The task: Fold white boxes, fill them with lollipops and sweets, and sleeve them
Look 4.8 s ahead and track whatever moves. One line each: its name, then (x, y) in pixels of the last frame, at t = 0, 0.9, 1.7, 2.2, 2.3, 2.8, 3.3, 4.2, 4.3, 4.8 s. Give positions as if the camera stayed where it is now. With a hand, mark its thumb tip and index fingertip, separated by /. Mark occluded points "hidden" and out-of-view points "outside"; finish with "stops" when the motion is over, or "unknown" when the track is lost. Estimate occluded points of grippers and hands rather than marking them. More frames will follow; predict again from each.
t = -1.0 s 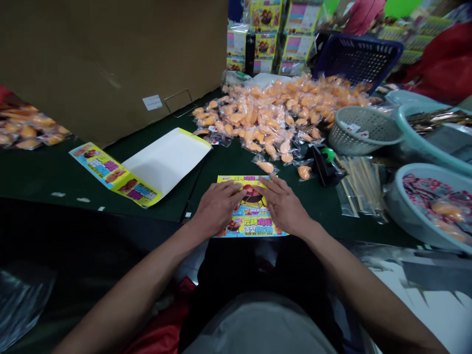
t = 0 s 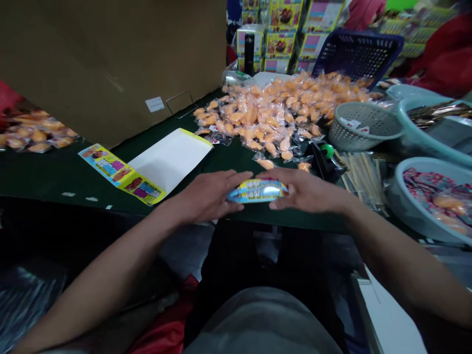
yellow printed sweet box: (257, 191) (252, 181) (250, 178) (249, 178) (248, 179) (248, 182) stops
left hand: (240, 205)/(250, 175) (246, 185)/(258, 166) (248, 183)/(255, 158) (248, 182)/(256, 163) (249, 183)/(258, 165) (248, 187)/(247, 164) (201, 185)/(214, 165) (212, 171)/(216, 169) stops
right hand: (271, 205)/(257, 180) (299, 177)/(290, 170) (290, 161)/(285, 163) (284, 177)/(280, 170) (282, 183)/(280, 171) (267, 185)/(260, 163) stops

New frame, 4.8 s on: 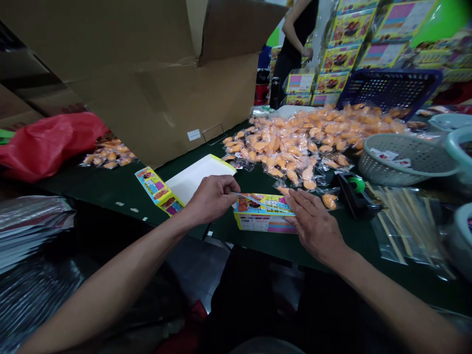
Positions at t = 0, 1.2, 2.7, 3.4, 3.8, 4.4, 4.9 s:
left hand: (233, 198)/(240, 198) (238, 220)/(244, 199) (248, 218)/(258, 201) (247, 220)/(250, 197) (250, 219)/(259, 202) (271, 216)/(285, 194) (276, 214)/(297, 196)
right hand: (288, 217)/(283, 196) (289, 218)/(279, 201) (286, 206)/(295, 198) (297, 205)/(304, 190) unknown

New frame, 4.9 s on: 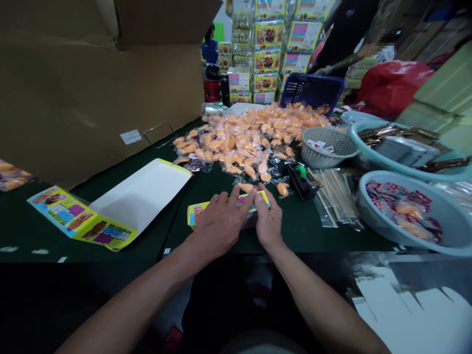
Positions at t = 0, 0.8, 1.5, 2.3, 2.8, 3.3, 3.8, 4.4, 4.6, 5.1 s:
yellow printed sweet box: (230, 211) (232, 197) (236, 195) stops
strip of clear tape: hidden hidden hidden hidden hidden hidden (312, 183) (311, 191) (310, 193) (306, 201)
left hand: (236, 215)/(253, 194) (227, 199)/(238, 182) (229, 198)/(239, 182) (229, 197)/(240, 180) (230, 197)/(239, 180) (230, 196)/(239, 179) (231, 197)/(238, 179) (231, 197)/(239, 178) (231, 197)/(239, 178) (232, 199)/(241, 183)
right hand: (259, 195)/(258, 184) (317, 178)/(317, 185) (309, 181)/(313, 180) (313, 187)/(315, 187) (315, 191)/(313, 193) (321, 186)/(318, 193) (315, 188)/(317, 187) (314, 189)/(318, 190) (313, 192)/(317, 192) (305, 203)/(308, 202)

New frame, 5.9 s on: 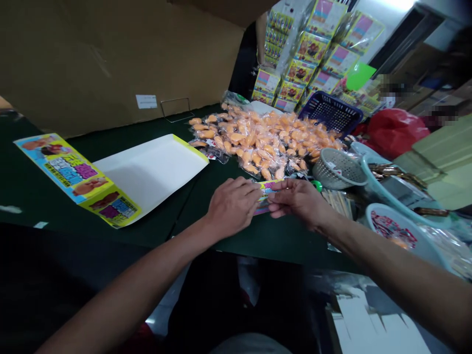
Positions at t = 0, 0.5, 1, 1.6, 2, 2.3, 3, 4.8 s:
yellow printed sweet box: (261, 197) (263, 195) (272, 196) (287, 206) (277, 220) (275, 227) (263, 248) (113, 175)
left hand: (259, 200)/(263, 193) (258, 201)/(263, 195) (261, 201)/(265, 195) (264, 209)/(272, 203) (250, 224)/(251, 185) (237, 234)/(250, 209) (230, 256)/(226, 240) unknown
right hand: (267, 198)/(270, 190) (261, 201)/(272, 194) (269, 199)/(278, 194) (284, 212)/(292, 208) (288, 220)/(289, 202) (296, 233)/(295, 216) (287, 252)/(287, 243) (152, 160)/(155, 161)

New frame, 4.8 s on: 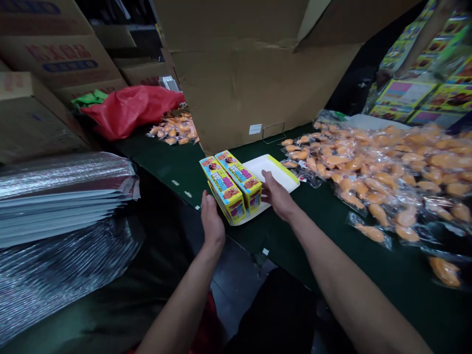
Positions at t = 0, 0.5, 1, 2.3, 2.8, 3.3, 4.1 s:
yellow printed sweet box: (242, 182) (239, 178) (264, 186) stops
flat white die-cut box blank: hidden hidden hidden hidden outside outside (434, 327)
right hand: (265, 174)/(261, 172) (249, 174)/(241, 183) outside/(337, 341) outside unknown

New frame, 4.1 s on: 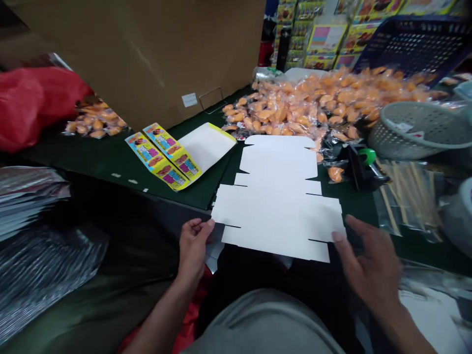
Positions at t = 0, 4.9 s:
flat white die-cut box blank: (279, 200) (337, 202)
left hand: (211, 221)/(200, 221) (262, 240)/(264, 237)
right hand: (335, 234)/(347, 216) (320, 240)/(320, 232)

